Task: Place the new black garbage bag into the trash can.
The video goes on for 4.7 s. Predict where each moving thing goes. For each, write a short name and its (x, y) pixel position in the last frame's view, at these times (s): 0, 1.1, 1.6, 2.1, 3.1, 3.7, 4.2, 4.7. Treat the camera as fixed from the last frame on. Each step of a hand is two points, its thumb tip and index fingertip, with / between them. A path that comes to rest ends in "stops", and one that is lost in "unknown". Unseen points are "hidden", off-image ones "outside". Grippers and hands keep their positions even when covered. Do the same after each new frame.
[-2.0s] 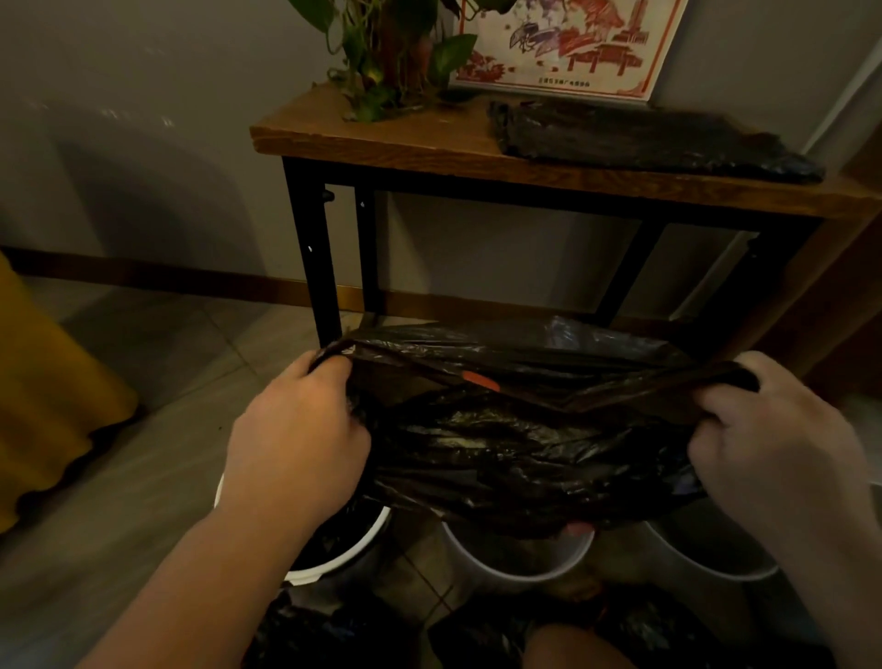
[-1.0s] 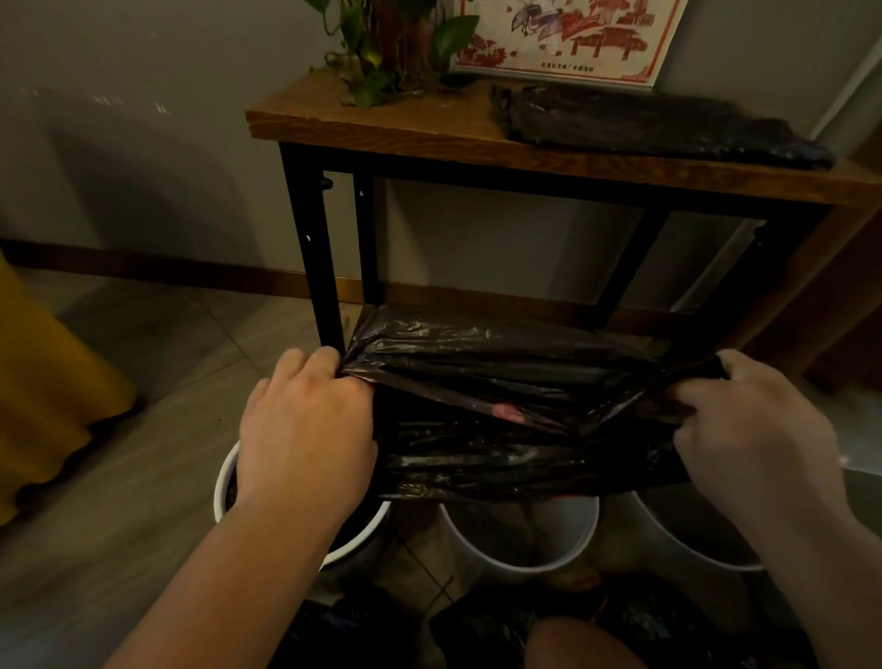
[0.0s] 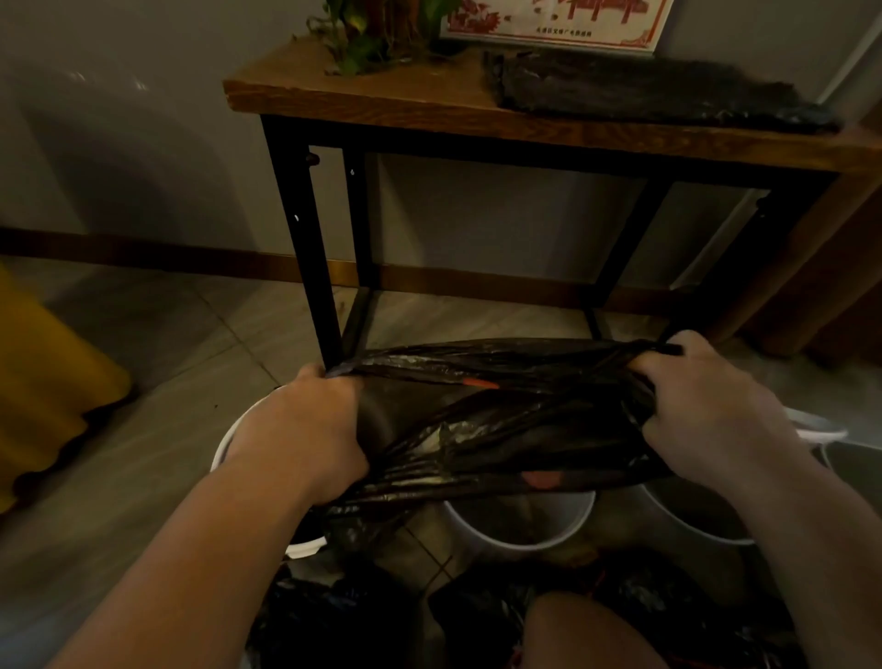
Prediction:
black drawstring garbage bag: (496, 425) (504, 442) (511, 468) (462, 542) (520, 482) (503, 496) (510, 499) (519, 486)
left hand: (365, 450)/(368, 385) (366, 466)/(375, 414) (405, 448)/(428, 405) (375, 544)/(377, 442) (479, 493)/(484, 419) (483, 468)/(482, 457) (481, 483)/(482, 469) (495, 445)/(498, 437)
right hand: (638, 421)/(613, 376) (614, 437)/(622, 406) (617, 440)/(599, 418) (549, 551)/(539, 538) (565, 497)/(566, 430) (511, 484)/(514, 469) (528, 477)/(516, 469) (567, 466)/(549, 451)

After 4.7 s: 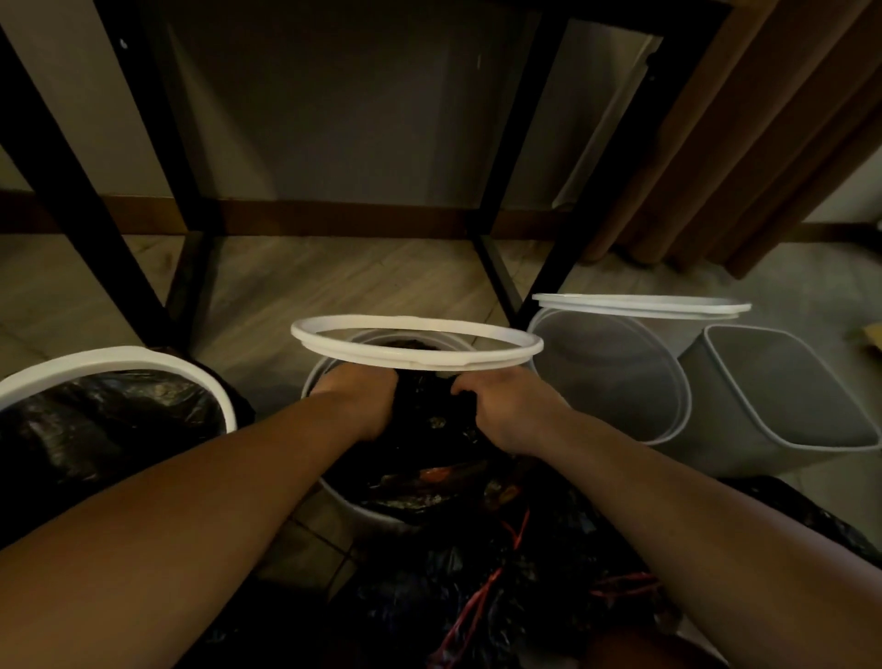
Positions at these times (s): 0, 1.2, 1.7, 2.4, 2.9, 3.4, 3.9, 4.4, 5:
black drawstring garbage bag: (425, 439) (427, 438) (424, 440) (426, 447) (411, 442) (415, 436) (412, 446) (405, 449) (400, 444)
left hand: (387, 395)/(391, 384) (373, 424)/(383, 408) (356, 414)/(378, 395) (354, 494)/(346, 410) (300, 502)/(310, 405) (315, 433)/(329, 389) (315, 369)/(331, 370) (328, 359)/(349, 375) (315, 336)/(312, 367)
right hand: (478, 401)/(454, 388) (476, 401)/(469, 393) (505, 422)/(492, 407) (500, 520)/(498, 415) (487, 497)/(514, 419) (527, 430)/(508, 409) (504, 388)/(494, 379) (482, 363)/(484, 357) (489, 347)/(487, 360)

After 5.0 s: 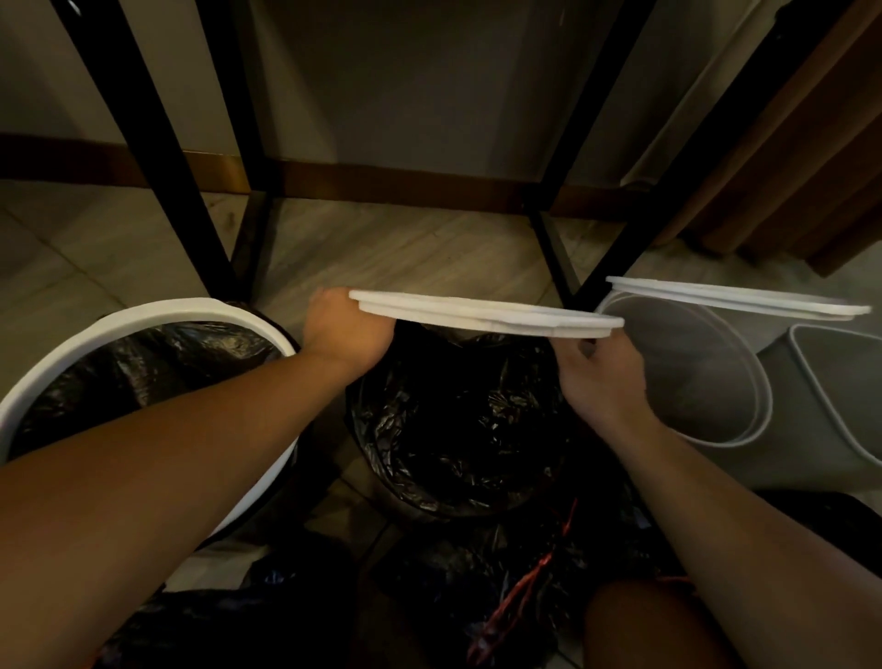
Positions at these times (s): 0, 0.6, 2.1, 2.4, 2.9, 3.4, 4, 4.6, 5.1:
black drawstring garbage bag: (462, 418) (461, 411) (454, 425) (456, 425) (452, 429) (461, 414) (461, 396) stops
small round trash can with white hinged ring: (462, 414) (461, 407) (456, 426) (457, 426) (455, 430) (463, 413) (453, 403) (461, 393) (465, 394)
left hand: (385, 303)/(381, 333) (405, 296)/(405, 311) (389, 327)/(387, 329) (381, 319)/(380, 318) (383, 348)/(370, 364) (367, 347)/(358, 360) (337, 281)/(352, 304) (389, 358)/(369, 323) (425, 367)/(391, 308)
right hand: (559, 328)/(554, 342) (499, 332)/(500, 334) (481, 341)/(485, 346) (483, 320)/(492, 325) (538, 390)/(541, 384) (542, 371)/(536, 348) (632, 329)/(593, 346) (552, 431)/(550, 369) (503, 475)/(530, 364)

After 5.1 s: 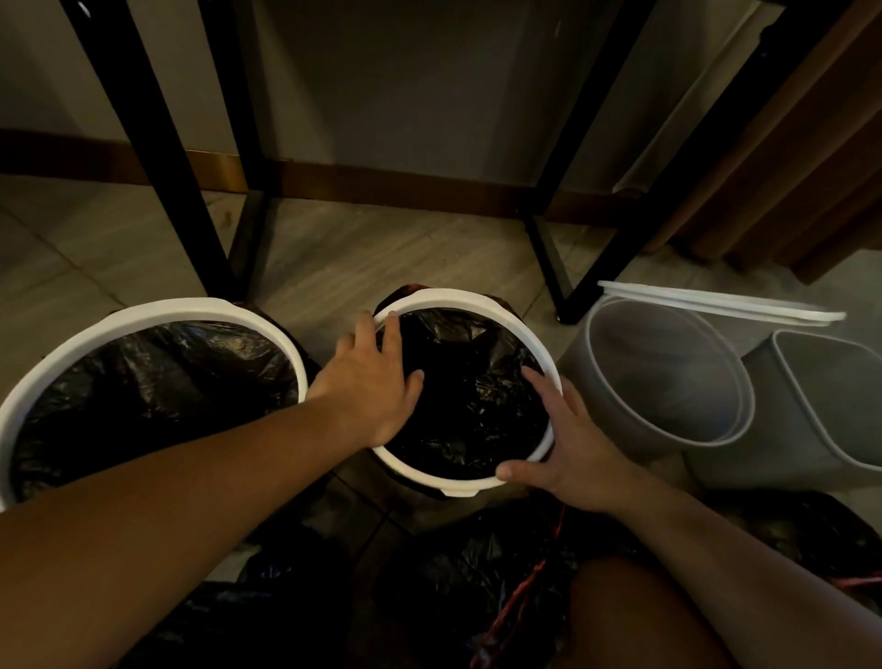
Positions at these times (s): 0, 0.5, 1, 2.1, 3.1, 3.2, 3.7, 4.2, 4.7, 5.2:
left hand: (423, 367)/(390, 308) (427, 370)/(392, 307) (365, 342)/(366, 328) (360, 341)/(363, 340) (370, 341)/(371, 335) (371, 343)/(372, 335) (371, 370)/(373, 338) (365, 371)/(371, 302) (360, 366)/(362, 318) (364, 364)/(367, 299)
right hand: (498, 471)/(524, 365) (496, 474)/(514, 372) (440, 402)/(455, 387) (423, 424)/(422, 420) (434, 441)/(435, 439) (446, 445)/(436, 437) (524, 388)/(532, 339) (524, 395)/(538, 337) (506, 379)/(540, 329) (624, 450)/(630, 390)

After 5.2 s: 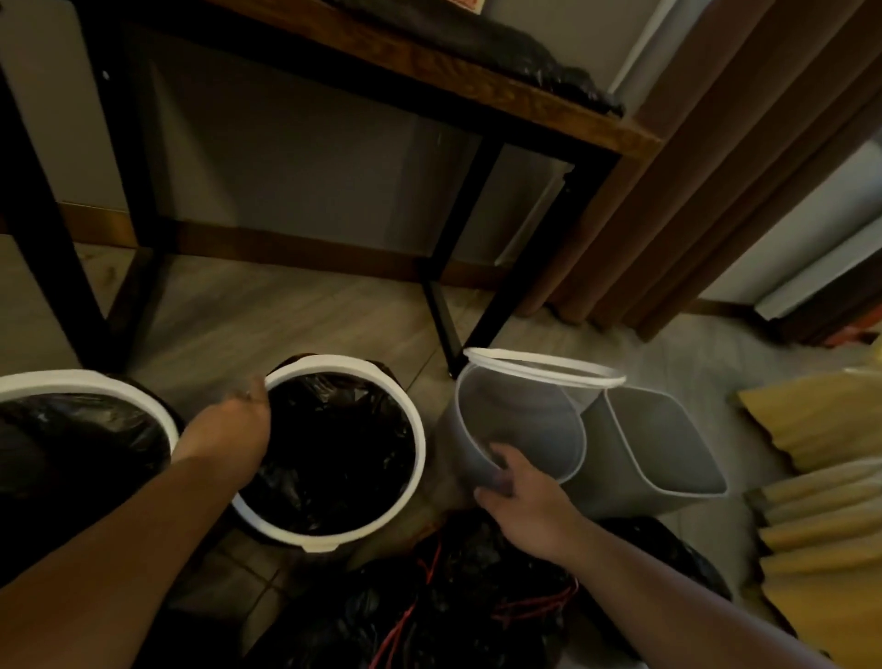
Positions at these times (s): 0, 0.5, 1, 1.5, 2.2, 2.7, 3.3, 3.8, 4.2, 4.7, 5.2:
small round trash can with white hinged ring: (328, 452) (389, 383) (486, 439) stops
black drawstring garbage bag: (489, 44) (489, 44) (507, 28) (491, 37) (571, 182) (498, 333) (535, 372) (527, 404) (602, 408) (609, 464) (621, 502)
translucent round trash can with white hinged ring: (521, 425) (568, 388) (879, 314) stops
left hand: (246, 431)/(253, 369) (348, 347)/(329, 316) (552, 81)/(536, 66) (521, 89)/(508, 76) (638, 181)/(630, 181) (519, 346)/(523, 336) (547, 363)/(588, 371) (495, 381)/(492, 370) (709, 432)/(644, 391) (554, 390)/(564, 349) (619, 408)/(613, 399)
right hand: (471, 497)/(480, 444) (522, 403)/(515, 422) (649, 99)/(640, 98) (637, 108)/(621, 93) (798, 237)/(812, 219) (647, 424)/(637, 399) (645, 439)/(653, 391) (662, 449)/(660, 449) (643, 426)/(662, 424) (690, 384)/(686, 392) (633, 441)/(640, 417)

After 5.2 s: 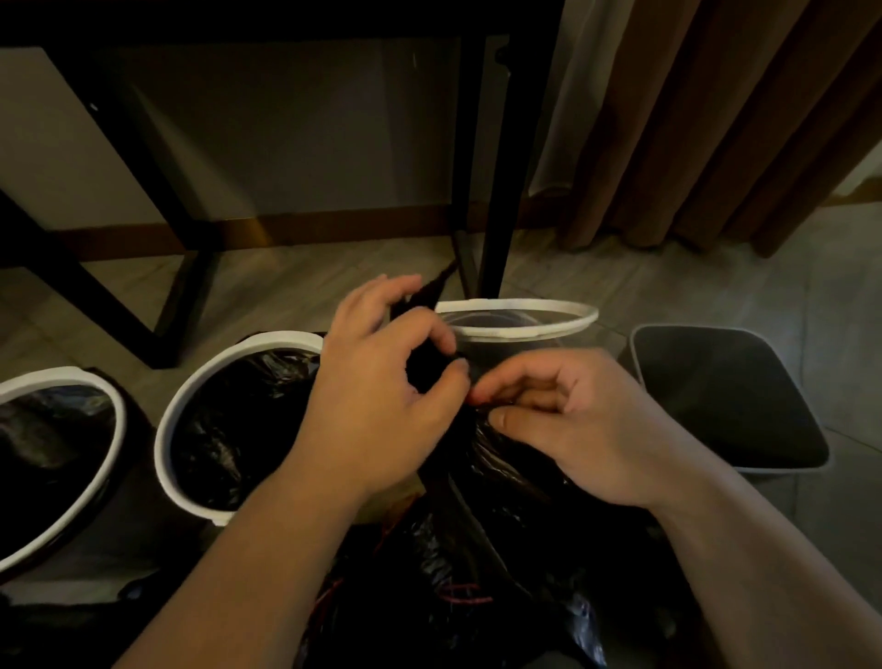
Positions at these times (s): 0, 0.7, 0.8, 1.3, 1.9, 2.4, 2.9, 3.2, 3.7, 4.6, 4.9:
black drawstring garbage bag: (503, 490) (529, 440) (535, 441) (523, 427) (518, 428) (561, 432) (565, 439) (562, 447) (561, 431) (564, 430) (553, 422)
left hand: (466, 368)/(455, 358) (479, 399)/(501, 402) (475, 397)/(499, 394) (372, 315)/(399, 327) (383, 345)/(393, 325) (399, 362)/(437, 358) (423, 383)/(439, 337) (411, 349)/(453, 359) (421, 380)/(460, 327) (416, 384)/(421, 375) (411, 384)/(429, 369)
right hand: (496, 412)/(478, 380) (564, 424)/(510, 353) (583, 416)/(541, 396) (704, 361)/(657, 356) (699, 387)/(675, 359) (737, 417)/(712, 398) (741, 455)/(686, 421) (735, 437)/(704, 392) (727, 459)/(694, 425) (743, 399)/(732, 417) (692, 442)/(687, 432)

